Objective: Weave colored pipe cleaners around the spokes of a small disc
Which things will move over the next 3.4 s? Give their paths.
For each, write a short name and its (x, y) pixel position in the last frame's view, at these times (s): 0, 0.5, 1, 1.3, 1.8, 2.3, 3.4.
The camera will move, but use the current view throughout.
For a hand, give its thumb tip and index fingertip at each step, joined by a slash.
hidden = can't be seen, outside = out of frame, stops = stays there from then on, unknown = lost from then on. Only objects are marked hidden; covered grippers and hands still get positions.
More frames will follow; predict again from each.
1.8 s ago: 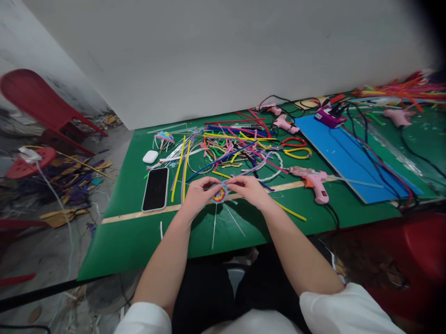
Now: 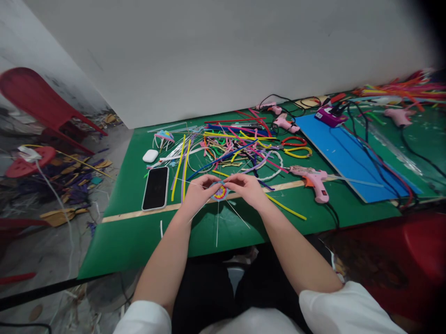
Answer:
left hand: (223, 185)/(221, 183) (223, 185)/(221, 182) (223, 185)/(221, 182) (222, 185)/(220, 183) (221, 184)/(219, 182) (224, 186)/(221, 183) (227, 194)/(226, 190)
right hand: (225, 185)/(224, 183) (225, 185)/(224, 184) (225, 184)/(224, 184) (226, 184)/(226, 184) (228, 186)/(225, 184) (225, 188)/(227, 186) (229, 195)/(226, 190)

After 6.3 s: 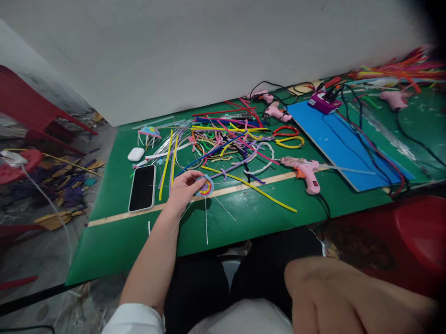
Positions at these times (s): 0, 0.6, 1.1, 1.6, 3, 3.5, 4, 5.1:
multicolored woven disc with white spokes: (205, 186) (205, 187) (207, 197) (205, 200) (206, 190) (200, 182) (203, 183) (201, 186)
left hand: (207, 179)/(203, 177) (207, 181)/(204, 178) (213, 191)/(210, 186) (212, 194)/(210, 189) (209, 183)/(208, 181) (200, 177)/(200, 173) (205, 179)/(206, 174) (204, 179)/(205, 176)

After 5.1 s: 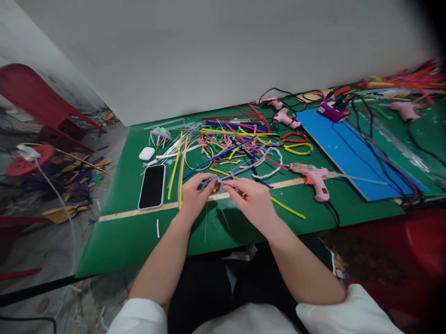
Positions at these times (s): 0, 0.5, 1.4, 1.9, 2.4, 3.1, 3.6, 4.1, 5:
multicolored woven disc with white spokes: (213, 186) (219, 205) (208, 205) (209, 186) (214, 188) (217, 190) (217, 190) (224, 183) (216, 250)
left hand: (216, 181)/(216, 177) (229, 199)/(227, 199) (218, 197)/(218, 198) (212, 176)/(210, 177) (216, 180)/(215, 179) (220, 182)/(220, 180) (220, 182)/(220, 180) (221, 186)/(223, 177) (191, 266)/(203, 238)
right hand: (230, 189)/(224, 186) (233, 198)/(221, 195) (220, 195)/(216, 194) (223, 186)/(217, 185) (221, 185)/(218, 180) (225, 183)/(226, 186) (224, 184)/(226, 186) (236, 181)/(235, 183) (238, 263)/(235, 280)

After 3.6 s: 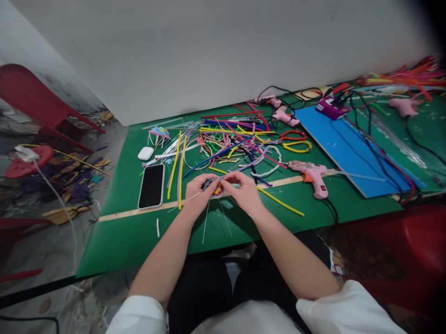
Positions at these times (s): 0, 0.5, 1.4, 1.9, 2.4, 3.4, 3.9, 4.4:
multicolored woven disc with white spokes: (215, 188) (222, 181) (214, 247) (167, 296) (200, 273) (244, 289) (279, 225) (233, 205)
left hand: (218, 181)/(219, 179) (219, 184)/(221, 176) (190, 264)/(201, 235) (162, 281)/(150, 297) (187, 286)/(202, 284) (231, 301)/(250, 295) unknown
right hand: (222, 183)/(224, 184) (234, 179)/(234, 181) (236, 260)/(233, 276) (326, 262)/(335, 260) (226, 298)/(216, 280) (258, 307)/(254, 296) (294, 245)/(285, 239) (243, 219)/(244, 217)

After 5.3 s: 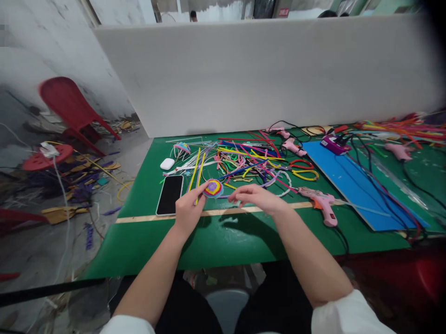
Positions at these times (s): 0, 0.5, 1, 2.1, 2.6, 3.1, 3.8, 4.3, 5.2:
multicolored woven disc with white spokes: (213, 188) (204, 182) (200, 180) (204, 180) (204, 180) (198, 179) (201, 184) (212, 196) (221, 202)
long yellow pipe cleaner: (233, 187) (233, 187) (233, 187) (233, 187) (233, 187) (267, 206) (261, 193) (275, 190) (282, 197)
lavender pipe cleaner: (241, 194) (241, 194) (252, 169) (251, 161) (236, 185) (250, 193) (248, 192) stops
left hand: (204, 194)/(208, 183) (196, 190)/(195, 178) (193, 189)/(190, 176) (201, 191)/(198, 181) (197, 188)/(196, 181) (195, 187)/(192, 180) (191, 189)/(190, 183) (201, 201)/(202, 193) (219, 205)/(217, 195)
right hand: (236, 195)/(232, 197) (254, 190)/(249, 190) (264, 173)/(259, 171) (266, 177)/(259, 166) (254, 187)/(250, 188) (248, 196)/(247, 193) (253, 192)/(252, 168) (256, 195)/(253, 181) (266, 198)/(263, 179)

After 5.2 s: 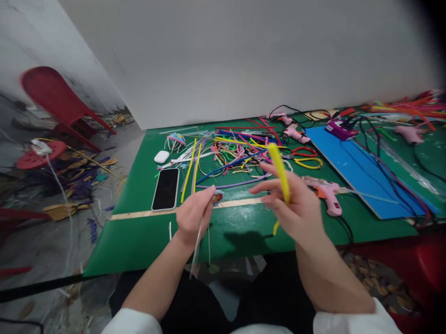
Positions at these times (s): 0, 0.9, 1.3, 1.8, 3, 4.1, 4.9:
multicolored woven disc with white spokes: (216, 197) (218, 204) (218, 202) (217, 202) (216, 205) (219, 206) (223, 210)
long yellow pipe cleaner: (285, 190) (248, 197) (243, 198) (242, 198) (251, 197) (253, 203) (257, 205)
left hand: (214, 199)/(212, 190) (219, 195)/(215, 191) (220, 195)/(215, 192) (219, 194)/(215, 192) (220, 197)/(217, 190) (223, 199)/(216, 192) (225, 202)/(217, 195)
right hand: (265, 192)/(262, 169) (231, 206)/(224, 192) (223, 203)/(223, 195) (223, 202)/(222, 194) (238, 197)/(226, 188) (232, 199)/(222, 196) (227, 200)/(222, 198)

